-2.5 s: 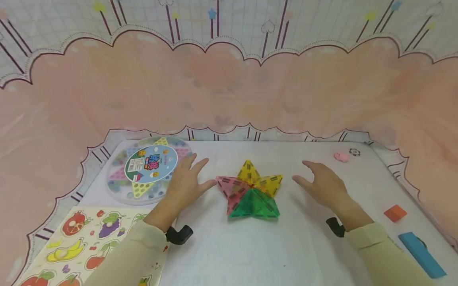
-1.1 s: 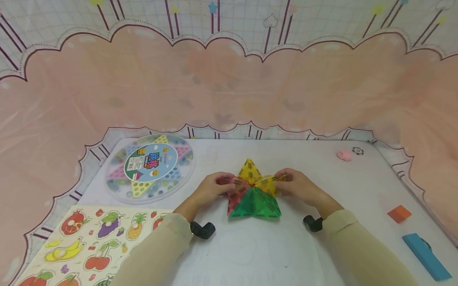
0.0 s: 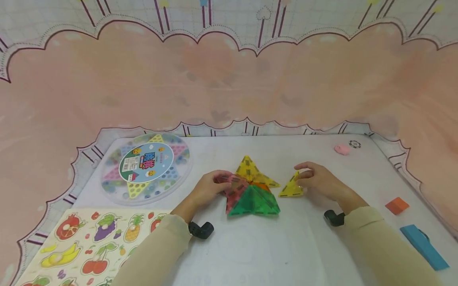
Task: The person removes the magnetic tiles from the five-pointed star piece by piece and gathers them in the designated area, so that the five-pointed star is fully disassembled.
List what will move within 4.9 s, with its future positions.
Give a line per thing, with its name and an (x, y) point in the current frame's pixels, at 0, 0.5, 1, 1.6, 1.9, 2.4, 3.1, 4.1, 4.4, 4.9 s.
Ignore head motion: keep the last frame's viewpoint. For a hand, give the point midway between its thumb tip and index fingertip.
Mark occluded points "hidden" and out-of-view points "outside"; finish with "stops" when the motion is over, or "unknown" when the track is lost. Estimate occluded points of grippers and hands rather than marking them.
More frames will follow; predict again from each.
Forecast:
yellow triangular tile: (292, 188) (320, 178) (328, 173) (334, 170) stops
yellow triangular tile: (266, 180) (266, 180) (266, 180) (266, 180) (266, 180) (266, 180) (266, 177) (268, 178) (269, 176) (289, 169)
right hand: (290, 175) (318, 168) (324, 167) (327, 162) (300, 167) (261, 177) (255, 177) (259, 180) (262, 177) (279, 171)

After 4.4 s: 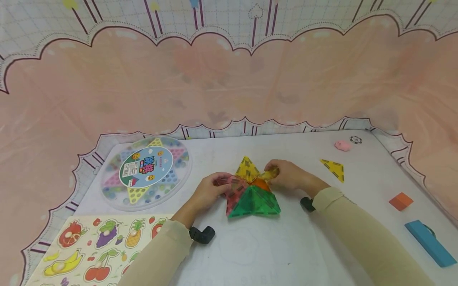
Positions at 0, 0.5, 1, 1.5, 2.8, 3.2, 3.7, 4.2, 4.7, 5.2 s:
yellow triangular tile: (268, 176) (288, 168) (305, 172) (305, 170) (315, 172) stops
right hand: (262, 177) (279, 170) (300, 168) (296, 169) (310, 171) (299, 162) (275, 188) (264, 197) stops

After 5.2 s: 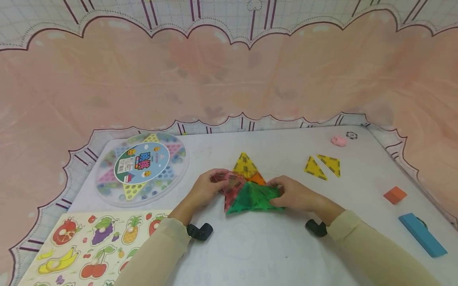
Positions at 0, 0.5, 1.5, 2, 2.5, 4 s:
green triangular tile: (267, 193) (297, 193) (350, 190) stops
green triangular tile: (258, 202) (258, 202) (258, 202) (258, 202) (258, 202) (294, 207)
right hand: (263, 194) (291, 192) (339, 185) (293, 188) (258, 202) (291, 208)

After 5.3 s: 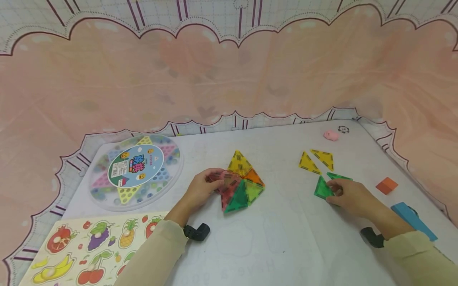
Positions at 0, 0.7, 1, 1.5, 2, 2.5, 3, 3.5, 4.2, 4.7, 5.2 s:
magnetic tile star: (240, 183) (239, 182) (235, 182) (232, 183) (230, 188) (232, 191) (231, 191) (229, 191) (224, 190) stops
green triangular tile: (238, 198) (239, 197) (239, 198) (240, 197) (245, 196) (252, 188) (251, 188) (247, 185) (243, 182) (246, 182) (258, 173)
pink triangular tile: (228, 195) (227, 195) (228, 195) (229, 198) (236, 200) (248, 198) (248, 198) (246, 196) (242, 194) stops
left hand: (220, 177) (218, 177) (214, 179) (208, 185) (206, 195) (211, 202) (210, 178) (209, 181) (204, 181) stops
right hand: (321, 192) (294, 193) (277, 194) (255, 203) (248, 206) (253, 195) (252, 192) (249, 189) (243, 187) (245, 186) (258, 177)

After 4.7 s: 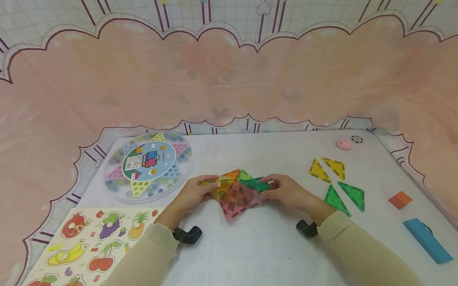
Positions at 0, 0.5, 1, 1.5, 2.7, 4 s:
green triangular tile: (256, 184) (269, 177) (288, 161) (291, 155) stops
right hand: (255, 188) (268, 181) (287, 163) (291, 155) (260, 191) (254, 198)

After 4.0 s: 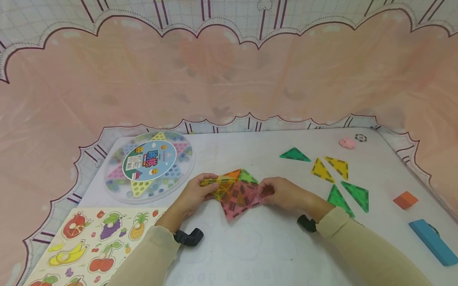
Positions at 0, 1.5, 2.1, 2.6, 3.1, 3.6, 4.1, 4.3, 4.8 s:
pink triangular tile: (259, 193) (290, 171) (291, 168) stops
right hand: (255, 198) (294, 166) (297, 165) (301, 162) (263, 189) (246, 209) (236, 219) (235, 216) (245, 207)

